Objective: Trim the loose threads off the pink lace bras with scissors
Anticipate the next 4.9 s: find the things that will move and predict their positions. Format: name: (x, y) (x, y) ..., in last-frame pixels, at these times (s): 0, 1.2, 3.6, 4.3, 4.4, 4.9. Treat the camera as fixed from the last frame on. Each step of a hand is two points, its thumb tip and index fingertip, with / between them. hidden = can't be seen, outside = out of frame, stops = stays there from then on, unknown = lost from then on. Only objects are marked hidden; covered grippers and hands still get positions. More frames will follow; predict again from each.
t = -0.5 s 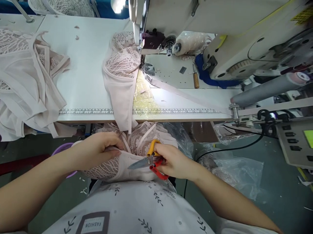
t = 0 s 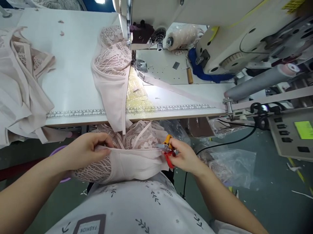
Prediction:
red and yellow handled scissors: (167, 150) (166, 135) (186, 138) (172, 146) (171, 145) (182, 142)
pink lace bra: (117, 165) (107, 159) (144, 164) (144, 155) (144, 154) (148, 154)
right hand: (166, 153)/(166, 152) (156, 141)/(159, 136) (174, 148)/(177, 140) (166, 152)/(177, 149) (168, 150)/(179, 149) (172, 147)/(188, 145)

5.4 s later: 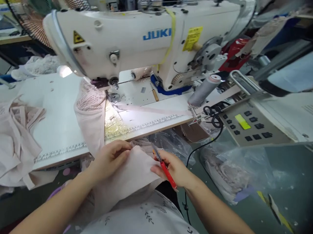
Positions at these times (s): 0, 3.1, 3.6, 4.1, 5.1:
red and yellow handled scissors: (162, 165) (125, 183) (156, 149) (159, 147) (202, 144)
pink lace bra: (120, 185) (92, 155) (96, 142) stops
pink lace bra: hidden (138, 161) (141, 176) (145, 171) (146, 168)
right hand: (150, 169)/(159, 166) (123, 204)/(127, 197) (156, 152)/(156, 149) (157, 154)/(163, 149) (189, 149)/(195, 149)

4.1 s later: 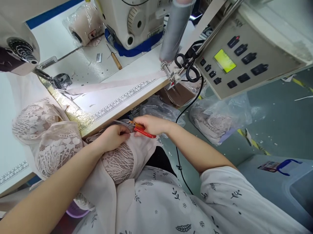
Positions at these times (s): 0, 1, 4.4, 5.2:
red and yellow handled scissors: (135, 128) (180, 110) (107, 192) (63, 174)
pink lace bra: (56, 146) (56, 146) (84, 192) (45, 206)
pink lace bra: (123, 159) (123, 156) (97, 163) hidden
left hand: (131, 134)/(131, 137) (129, 135)/(127, 140) (36, 185)/(43, 165) unknown
right hand: (135, 136)/(140, 129) (167, 120)/(174, 118) (94, 225)/(103, 203) (70, 178)/(62, 181)

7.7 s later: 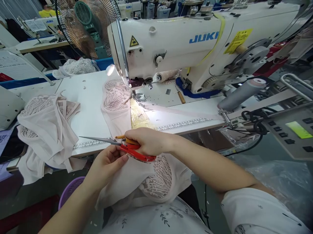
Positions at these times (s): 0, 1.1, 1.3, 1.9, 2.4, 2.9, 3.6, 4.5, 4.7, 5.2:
red and yellow handled scissors: (123, 144) (141, 172) (148, 165) (183, 167) (190, 147) (148, 175) (158, 177) (168, 184) (169, 184) (172, 178)
pink lace bra: (134, 179) (118, 183) (123, 185) (150, 192) (136, 189) (129, 195) (129, 192) (128, 197) (127, 196) (130, 201)
left hand: (127, 155)/(128, 152) (120, 155)/(117, 160) (120, 157)/(119, 164) (134, 181)/(139, 176) (123, 179)/(126, 182) (110, 176)/(117, 171) (105, 166)/(113, 157) (104, 185)/(100, 191) (110, 175)/(108, 178) (114, 169)/(110, 156)
right hand: (132, 153)/(135, 146) (137, 184)/(149, 184) (140, 175)/(152, 177) (169, 176)/(176, 180) (179, 152)/(181, 151) (153, 179)/(149, 177) (158, 182)/(157, 181) (163, 184)/(164, 185) (162, 186)/(167, 187) (164, 185)/(169, 184)

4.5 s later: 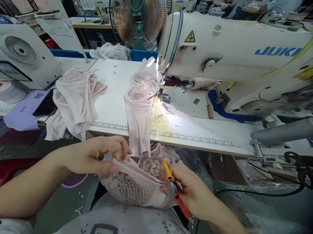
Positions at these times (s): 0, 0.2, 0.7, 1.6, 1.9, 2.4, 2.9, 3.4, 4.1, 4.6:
red and yellow handled scissors: (174, 189) (175, 189) (178, 185) (181, 139) (174, 138) (172, 146) (169, 152) (168, 157) (179, 156) (170, 161)
pink lace bra: (134, 183) (132, 182) (133, 187) (139, 188) (140, 185) (136, 176) (134, 176) (137, 176) (137, 175) (135, 182)
left hand: (119, 164)/(114, 167) (123, 157)/(120, 160) (128, 153)/(128, 141) (156, 153)/(158, 137) (159, 148)/(152, 156) (156, 146)/(150, 151) (156, 146)/(150, 148) (155, 146)/(150, 148) (149, 142)/(144, 148) (144, 153)/(148, 156)
right hand: (167, 187)/(169, 188) (167, 188)/(172, 191) (167, 188)/(172, 189) (158, 151)/(169, 147) (153, 147)/(165, 142) unknown

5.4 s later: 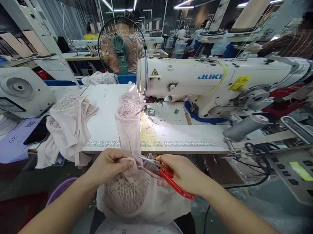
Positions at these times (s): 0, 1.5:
red and yellow handled scissors: (161, 168) (156, 172)
left hand: (136, 162)/(138, 164) (126, 157)/(123, 159)
right hand: (154, 180)/(170, 173) (149, 183)/(157, 176)

